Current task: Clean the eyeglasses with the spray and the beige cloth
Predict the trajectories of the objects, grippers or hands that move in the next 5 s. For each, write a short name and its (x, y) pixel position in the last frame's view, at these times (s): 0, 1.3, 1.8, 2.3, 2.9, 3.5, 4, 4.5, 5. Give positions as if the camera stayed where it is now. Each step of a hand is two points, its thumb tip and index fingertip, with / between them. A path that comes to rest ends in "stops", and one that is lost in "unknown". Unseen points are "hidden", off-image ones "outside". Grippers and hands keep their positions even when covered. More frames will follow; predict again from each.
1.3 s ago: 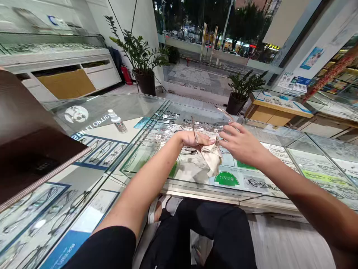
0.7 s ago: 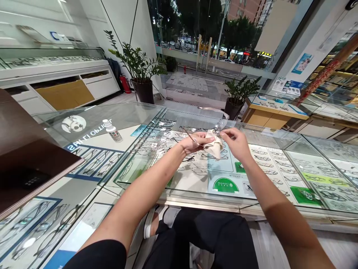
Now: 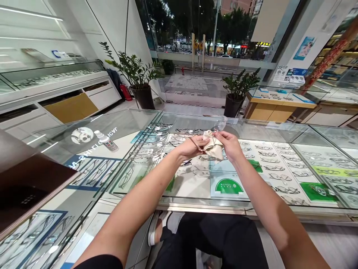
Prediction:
right hand: (215, 134)/(214, 135) (214, 135)/(215, 137) (220, 132)/(222, 135) (219, 134)/(220, 137) (216, 135)/(214, 135) (223, 134)/(221, 136) (218, 135)/(218, 139) (218, 132)/(218, 133) (212, 135)/(213, 138)

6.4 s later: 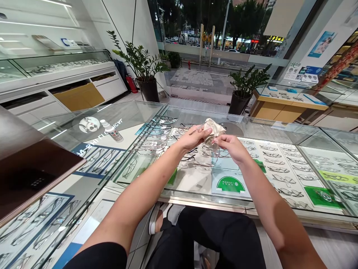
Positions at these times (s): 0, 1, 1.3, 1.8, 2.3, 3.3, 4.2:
clear thin-framed eyeglasses: (216, 135) (215, 136) (215, 136) (216, 136) (217, 135) (217, 133) (228, 137)
right hand: (213, 139)/(213, 143) (213, 140)/(213, 143) (214, 139)/(214, 143) (213, 139)/(213, 142) (213, 139)/(213, 142) (215, 137)/(215, 140) (241, 152)/(244, 158)

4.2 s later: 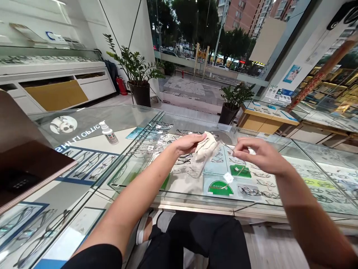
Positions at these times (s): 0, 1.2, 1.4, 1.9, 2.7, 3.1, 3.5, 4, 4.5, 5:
clear thin-framed eyeglasses: (223, 143) (213, 130) (215, 129) (223, 130) (218, 135) (217, 133) (218, 132) (224, 130) (237, 125) (239, 125)
beige cleaning cloth: hidden (206, 135) (207, 136) (218, 138) (215, 141) (214, 140) (214, 143) (215, 140) (222, 150) (224, 178)
right hand: (233, 154)/(234, 159) (214, 132)/(213, 133) (213, 133)/(213, 135) (222, 132)/(222, 135) (217, 135)/(217, 138) (218, 134)/(217, 137) (218, 135)/(218, 137) (224, 132)/(223, 134) (241, 126)/(239, 128) (241, 126)/(238, 128)

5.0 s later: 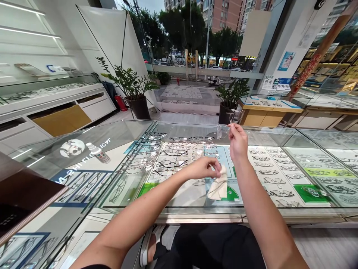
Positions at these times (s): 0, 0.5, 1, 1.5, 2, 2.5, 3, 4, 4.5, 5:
clear thin-framed eyeglasses: (229, 124) (207, 132) (206, 139) (203, 133) stops
left hand: (225, 177)/(220, 172) (200, 138)/(194, 124) (208, 146)/(203, 131) (198, 137)/(191, 124) (199, 136)/(193, 125) (198, 135)/(192, 124) (198, 135)/(191, 123) (200, 135)/(192, 124) (199, 135)/(191, 124) (200, 136)/(188, 127)
right hand: (232, 125)/(230, 127) (220, 133)/(217, 135) (214, 139)/(212, 139) (209, 138)/(217, 126) (210, 137)/(217, 131) (211, 137)/(219, 127) (212, 137)/(218, 127) (213, 136)/(223, 128) (211, 136)/(221, 128) (211, 136)/(220, 129)

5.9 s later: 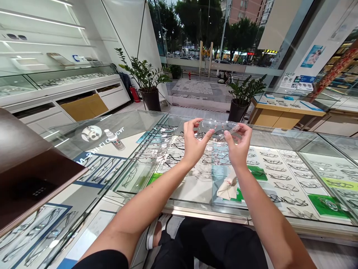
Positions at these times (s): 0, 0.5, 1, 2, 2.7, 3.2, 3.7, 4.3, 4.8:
right hand: (226, 133)/(238, 125) (226, 134)/(238, 125) (225, 134)/(237, 126) (222, 135)/(232, 128) (223, 135)/(236, 127) (223, 135)/(235, 126) (222, 135)/(235, 126) (227, 133)/(236, 127) (239, 128)/(231, 130)

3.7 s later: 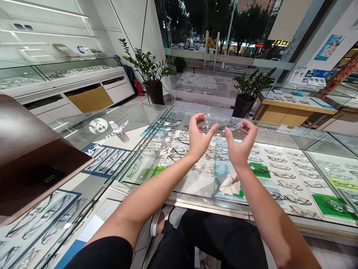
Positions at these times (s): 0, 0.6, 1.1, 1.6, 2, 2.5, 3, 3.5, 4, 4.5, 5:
clear thin-framed eyeglasses: (222, 123) (221, 123) (221, 124) (221, 125) (220, 125) (222, 129) (221, 130) (222, 125) (217, 126) (214, 135) (212, 135)
left hand: (219, 126)/(205, 115) (216, 124)/(203, 115) (217, 125)/(204, 114) (218, 126)/(207, 114) (218, 127)/(207, 114) (223, 132)/(217, 117) (224, 134)/(219, 116) (226, 132)/(223, 135) (219, 128)/(216, 131) (188, 137)/(190, 139) (187, 143)/(187, 145)
right hand: (227, 130)/(242, 121) (232, 128)/(242, 122) (246, 123)/(237, 125) (241, 123)/(236, 123) (241, 123)/(236, 122) (228, 129)/(226, 129) (224, 132)/(223, 133) (225, 130)/(224, 130) (225, 131)/(224, 130) (235, 127)/(235, 128) (229, 128)/(230, 133)

